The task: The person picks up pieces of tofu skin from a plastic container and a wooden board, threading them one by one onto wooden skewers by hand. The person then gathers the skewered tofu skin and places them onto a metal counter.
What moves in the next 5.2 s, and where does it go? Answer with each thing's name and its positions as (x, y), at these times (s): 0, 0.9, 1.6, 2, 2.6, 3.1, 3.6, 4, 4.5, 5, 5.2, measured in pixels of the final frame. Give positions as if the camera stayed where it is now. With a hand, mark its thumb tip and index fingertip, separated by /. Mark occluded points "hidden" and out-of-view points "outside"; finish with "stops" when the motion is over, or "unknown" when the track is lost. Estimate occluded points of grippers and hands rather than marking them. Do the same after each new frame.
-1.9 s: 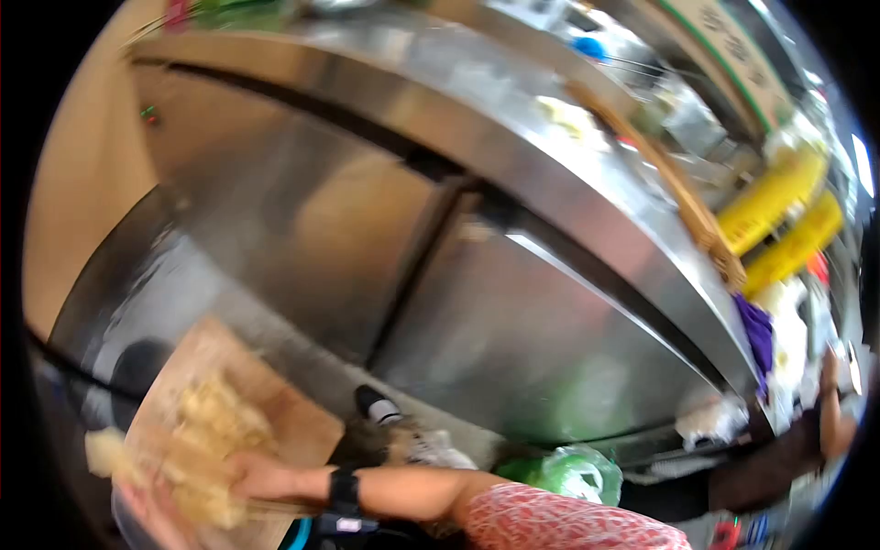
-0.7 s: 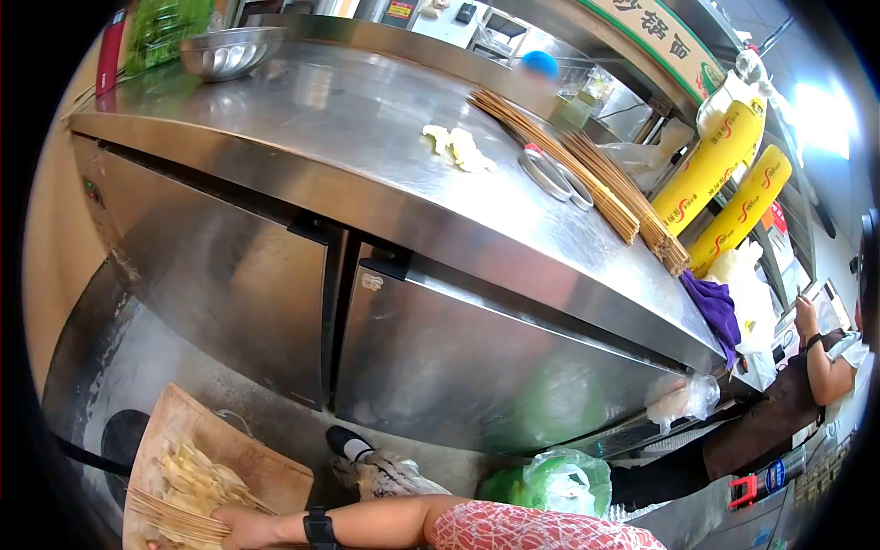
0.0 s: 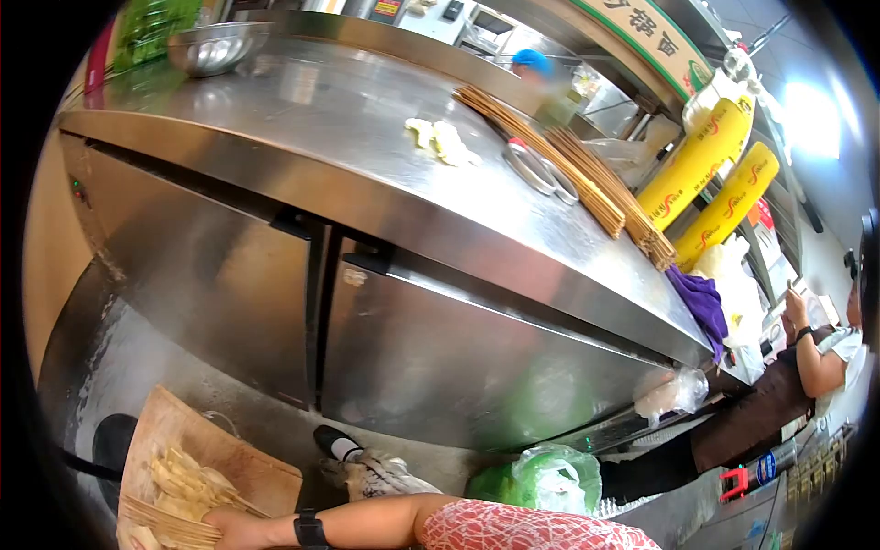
bundle of wooden skewers: (181, 528) (172, 529) (205, 534) (200, 534) (200, 536) (199, 536) (198, 537) (198, 535) (200, 540) (195, 531) (191, 522)
left hand: outside/(137, 544) (149, 543)/(137, 527) unknown
right hand: (220, 546)/(208, 535) outside/(212, 546) outside outside outside outside outside outside outside outside (209, 549)/(208, 545)

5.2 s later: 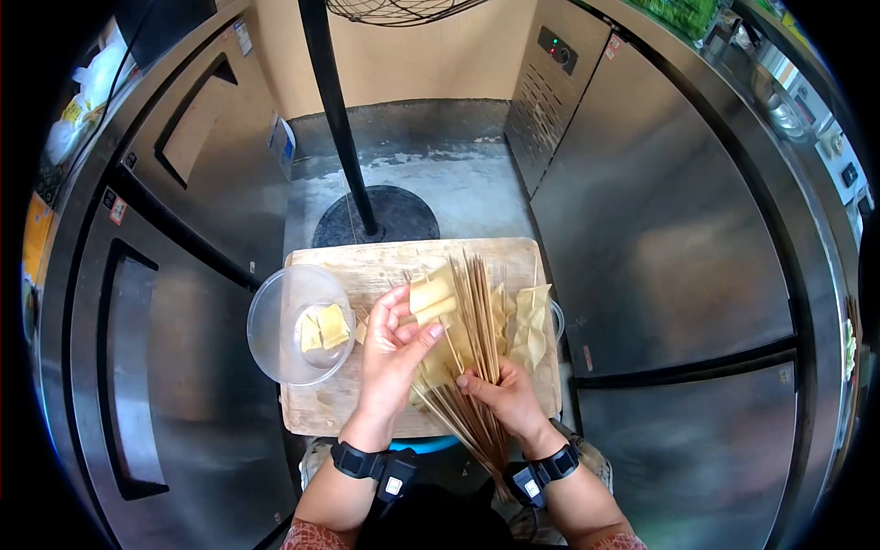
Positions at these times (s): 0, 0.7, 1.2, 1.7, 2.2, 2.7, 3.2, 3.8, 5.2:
bundle of wooden skewers: (483, 351) (476, 359) (476, 359) (488, 352) (482, 351) (472, 354) (460, 362) (461, 360) (494, 354)
wide tofu skin piece: (435, 296) (427, 320) (429, 331) (435, 328) (437, 333) (416, 324) (416, 349) stops
tofu skin piece: (326, 327) (326, 327) (326, 327) (326, 327) (326, 327) (326, 327) (326, 327) (347, 346) (403, 318)
left hand: (431, 319)/(411, 289) (445, 348)/(444, 341) (452, 360)/(452, 350) (462, 369)/(462, 370) (455, 391)/(452, 391) (437, 361)/(441, 343) (324, 311)/(322, 301) (346, 350)/(344, 341) (399, 298)/(408, 292)
right hand: (461, 379)/(465, 376) (456, 387)/(455, 376) (463, 394)/(465, 365) (460, 392)/(470, 369) (461, 387)/(471, 365) (459, 384)/(460, 368) (448, 385)/(444, 384) (449, 385)/(445, 384) (469, 376)/(469, 371)

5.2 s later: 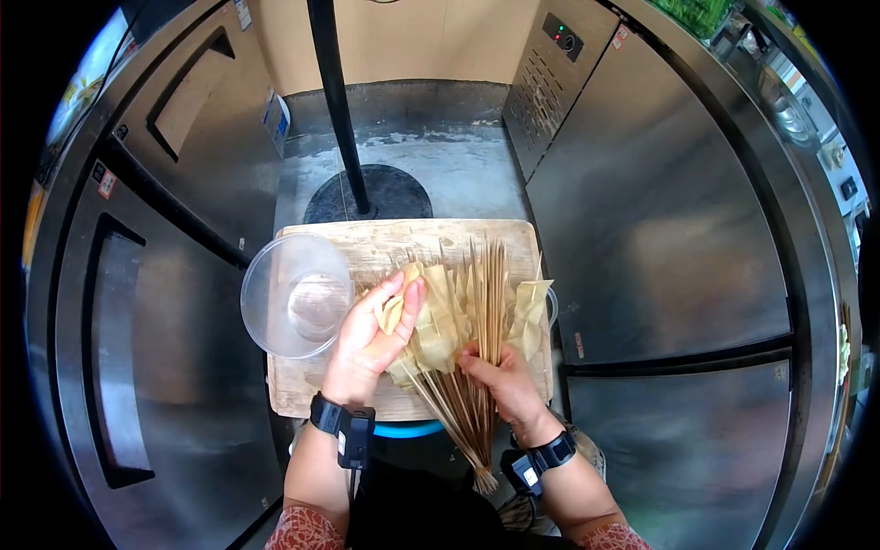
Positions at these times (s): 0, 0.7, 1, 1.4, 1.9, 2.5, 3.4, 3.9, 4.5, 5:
bundle of wooden skewers: (490, 337) (485, 339) (486, 338) (487, 339) (470, 344) (485, 339) (479, 339) (486, 343) (476, 343) (474, 344)
tofu skin piece: (399, 296) (378, 286) (366, 284) (376, 268) (384, 265) (406, 272) (391, 251) (414, 268) (395, 267) (406, 277)
left hand: (394, 276)/(403, 270) (367, 261)/(381, 264) (355, 260)/(365, 255) (367, 259)/(372, 258) (386, 264)/(380, 258) (410, 277)/(407, 265) (391, 260)/(396, 245) (421, 279)/(424, 271) (400, 269)/(404, 265) (402, 269)/(407, 264)
right hand: (464, 359)/(463, 353) (456, 367)/(458, 360) (457, 366)/(459, 360) (457, 367)/(459, 360) (445, 376)/(447, 369) (458, 364)/(459, 359) (451, 373)/(453, 364) (456, 371)/(458, 364) (450, 373)/(451, 366) (448, 377)/(449, 369)

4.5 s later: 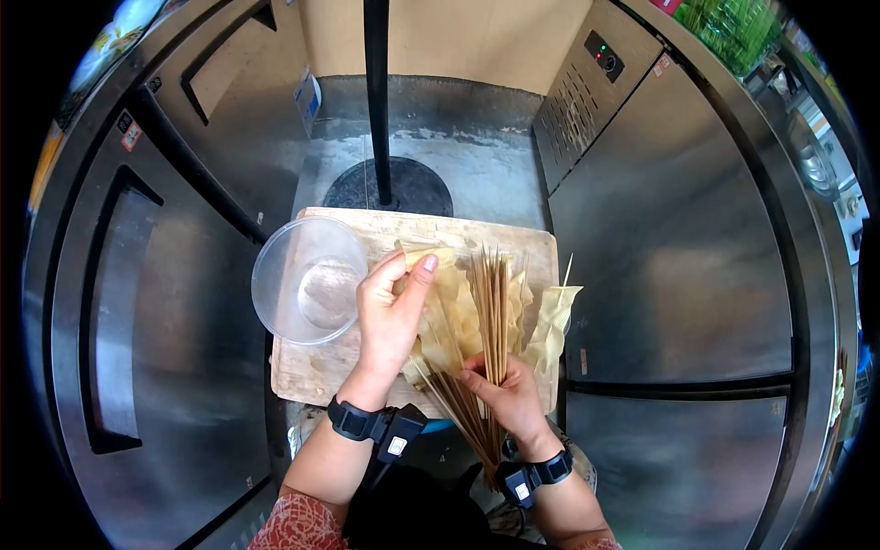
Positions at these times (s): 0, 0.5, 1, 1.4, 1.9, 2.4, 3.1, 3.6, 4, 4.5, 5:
bundle of wooden skewers: (494, 346) (492, 348) (502, 350) (494, 349) (500, 348) (519, 342) (505, 341) (501, 340) (504, 336) (520, 334) (526, 335)
tofu skin piece: (429, 261) (439, 273) (440, 275) (432, 275) (458, 309) (485, 291) (470, 318) (443, 313) (473, 336) (483, 343) (486, 347)
left hand: (432, 263)/(435, 260) (434, 264)/(439, 260) (440, 263)/(437, 240) (424, 254)/(437, 244) (455, 284)/(470, 262) (490, 317)/(466, 271) (466, 318)/(466, 296) (432, 305)/(438, 248) (488, 341)/(496, 287) (483, 345)/(488, 328) (479, 340)/(473, 332)
right hand: (464, 374)/(466, 367) (462, 378)/(464, 370) (470, 375)/(473, 366) (464, 379)/(465, 371) (470, 373)/(471, 366) (491, 360)/(496, 356) (486, 361)/(489, 351) (485, 359)/(484, 347) (479, 357)/(482, 344) (499, 346)/(499, 346) (505, 343)/(504, 347)

